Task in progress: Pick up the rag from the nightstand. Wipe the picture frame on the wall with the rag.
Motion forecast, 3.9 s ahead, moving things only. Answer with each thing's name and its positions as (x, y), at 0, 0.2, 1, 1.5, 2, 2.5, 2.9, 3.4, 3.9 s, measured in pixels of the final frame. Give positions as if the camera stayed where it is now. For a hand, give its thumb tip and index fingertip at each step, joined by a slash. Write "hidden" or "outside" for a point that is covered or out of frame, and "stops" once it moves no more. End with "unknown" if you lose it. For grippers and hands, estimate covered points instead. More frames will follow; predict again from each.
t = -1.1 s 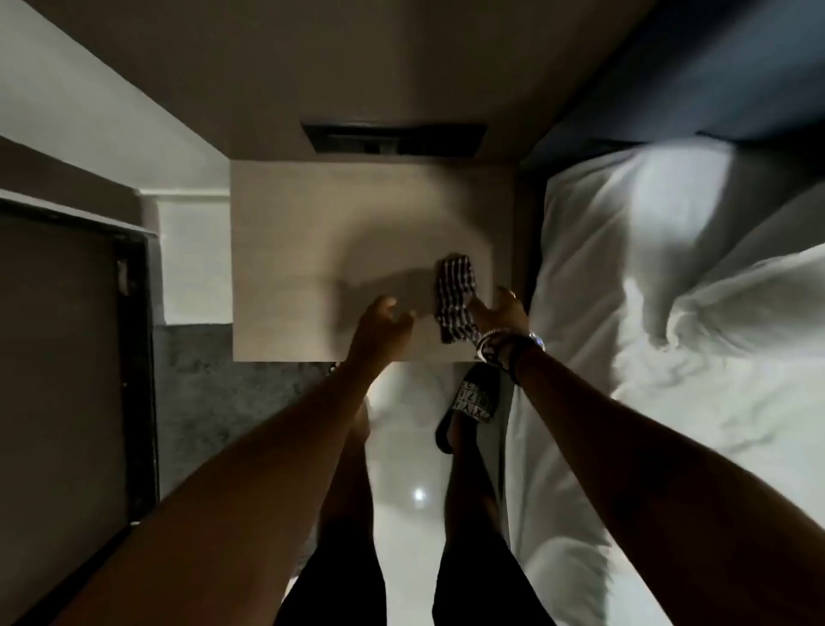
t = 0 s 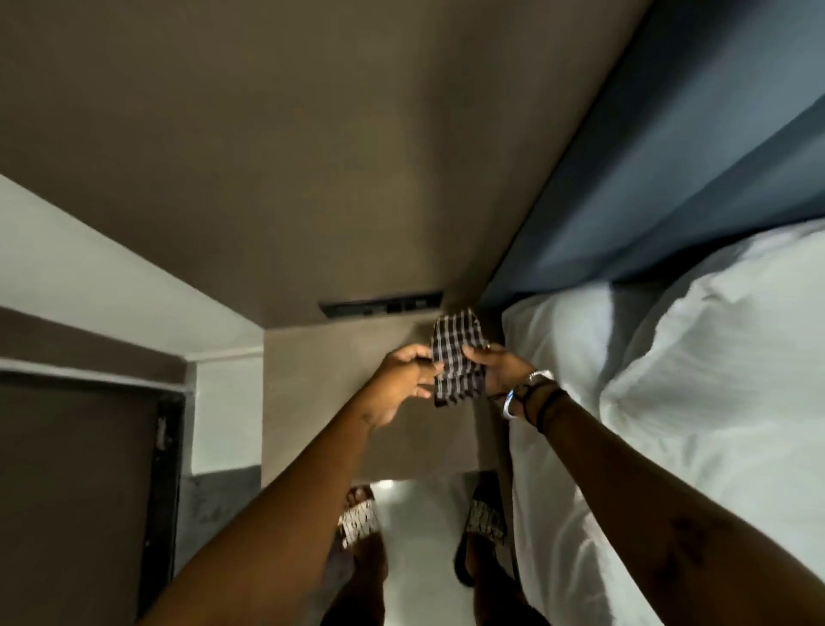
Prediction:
black and white checkered rag: (458, 358) (473, 316) hidden hidden hidden hidden hidden hidden hidden
left hand: (440, 366)/(440, 360) (441, 322)/(447, 313) unknown
right hand: (453, 352)/(445, 350) (479, 293)/(465, 291) unknown

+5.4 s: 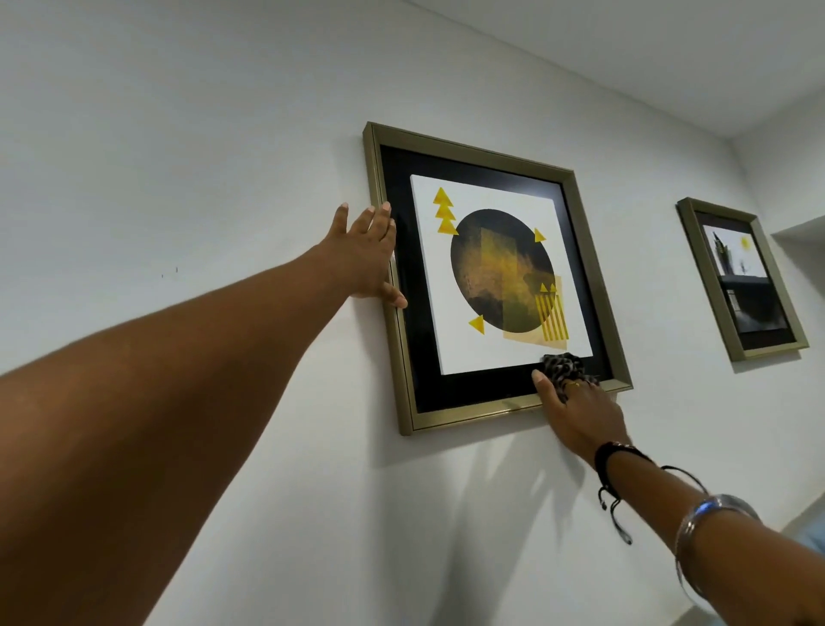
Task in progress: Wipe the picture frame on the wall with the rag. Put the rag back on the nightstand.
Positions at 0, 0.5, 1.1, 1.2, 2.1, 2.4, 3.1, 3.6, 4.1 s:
black and white checkered rag: (565, 374) (431, 406) (405, 271) (404, 259) (428, 409) (423, 414) hidden hidden hidden
left hand: (405, 300)/(393, 216) (404, 302)/(392, 213) (381, 276)/(395, 218) (387, 285)/(394, 218) (395, 315)/(392, 220) (402, 330)/(386, 250) unknown
right hand: (539, 374)/(554, 404) (397, 436)/(418, 385) (386, 311)/(406, 270) (387, 292)/(403, 253) (420, 471)/(421, 407) (433, 455)/(423, 421) unknown

